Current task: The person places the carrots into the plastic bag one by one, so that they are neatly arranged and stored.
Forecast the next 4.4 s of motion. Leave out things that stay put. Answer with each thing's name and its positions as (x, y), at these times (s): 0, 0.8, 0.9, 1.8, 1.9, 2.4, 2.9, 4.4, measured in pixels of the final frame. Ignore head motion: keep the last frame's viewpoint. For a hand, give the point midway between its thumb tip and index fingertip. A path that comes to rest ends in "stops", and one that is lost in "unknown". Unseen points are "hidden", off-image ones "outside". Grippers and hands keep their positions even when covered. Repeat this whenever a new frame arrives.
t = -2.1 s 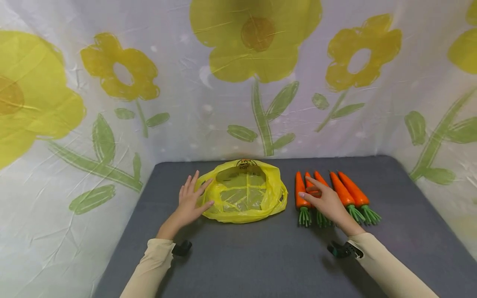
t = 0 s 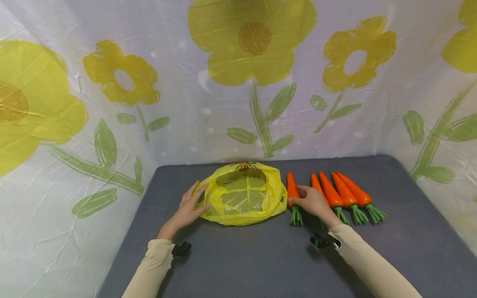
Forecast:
orange toy carrot with green stem: (293, 195) (294, 194) (293, 193) (280, 186) (276, 188) (261, 198) (252, 200) (223, 195)
right hand: (288, 192) (289, 191) (289, 191) (276, 185) (272, 186) (256, 194) (247, 197) (219, 191)

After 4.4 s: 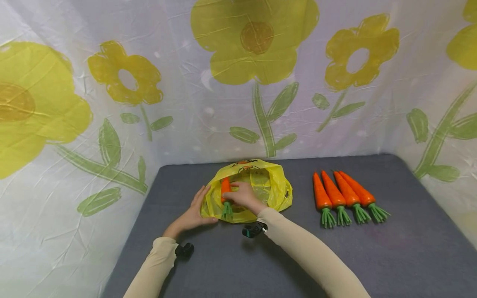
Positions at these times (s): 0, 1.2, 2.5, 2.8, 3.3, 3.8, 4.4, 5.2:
right hand: (222, 190) (218, 192) (217, 192) (217, 192) (218, 192) (222, 190) (239, 186) (285, 178)

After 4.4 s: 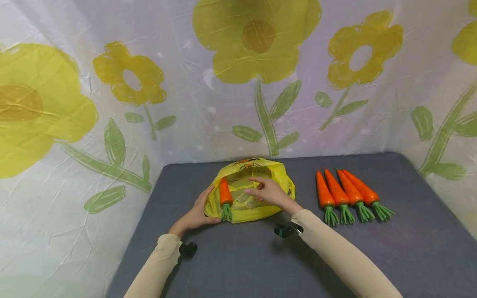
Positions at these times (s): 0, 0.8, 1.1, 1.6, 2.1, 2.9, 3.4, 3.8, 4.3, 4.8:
orange toy carrot with green stem: (325, 195) (325, 195) (325, 195) (325, 195) (325, 195) (321, 195) (322, 195) (322, 195) (315, 194) (313, 194)
right hand: (242, 184) (288, 176) (302, 175) (313, 176) (312, 179) (311, 181) (313, 181) (314, 180) (311, 181) (306, 183)

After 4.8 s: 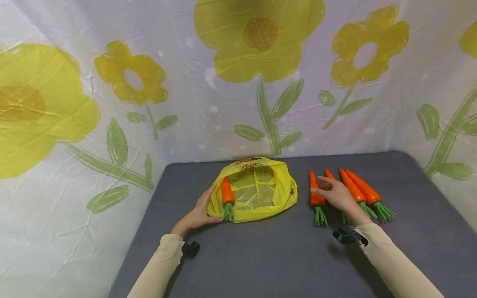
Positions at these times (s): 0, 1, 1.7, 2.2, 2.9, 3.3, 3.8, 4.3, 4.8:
orange toy carrot with green stem: (316, 195) (312, 195) (311, 195) (310, 194) (309, 192) (307, 190) (302, 189) (293, 188) (282, 189)
right hand: (309, 183) (306, 190) (304, 191) (305, 190) (303, 187) (301, 185) (295, 184) (286, 184) (275, 184)

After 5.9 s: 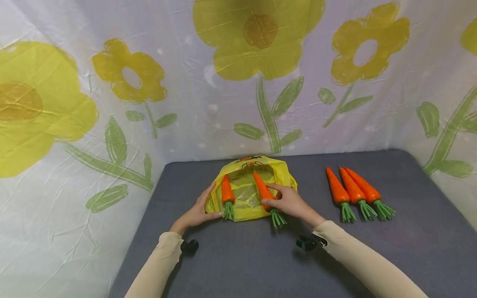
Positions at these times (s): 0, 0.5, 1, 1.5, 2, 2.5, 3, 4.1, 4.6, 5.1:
orange toy carrot with green stem: (266, 196) (262, 197) (257, 195) (253, 192) (249, 192) (246, 189) (244, 189) (240, 189) stops
right hand: (259, 192) (254, 193) (250, 191) (247, 188) (243, 187) (239, 183) (237, 183) (233, 184) stops

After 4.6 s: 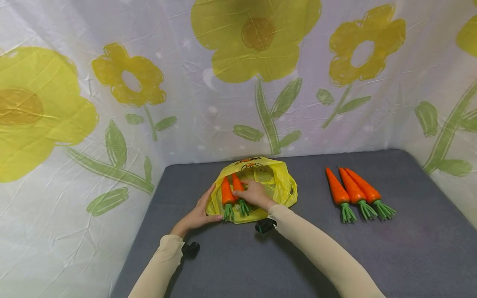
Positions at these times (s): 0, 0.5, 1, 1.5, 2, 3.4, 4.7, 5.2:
right hand: (233, 186) (233, 187) (233, 188) (233, 188) (233, 189) (233, 189) (230, 195) (229, 197)

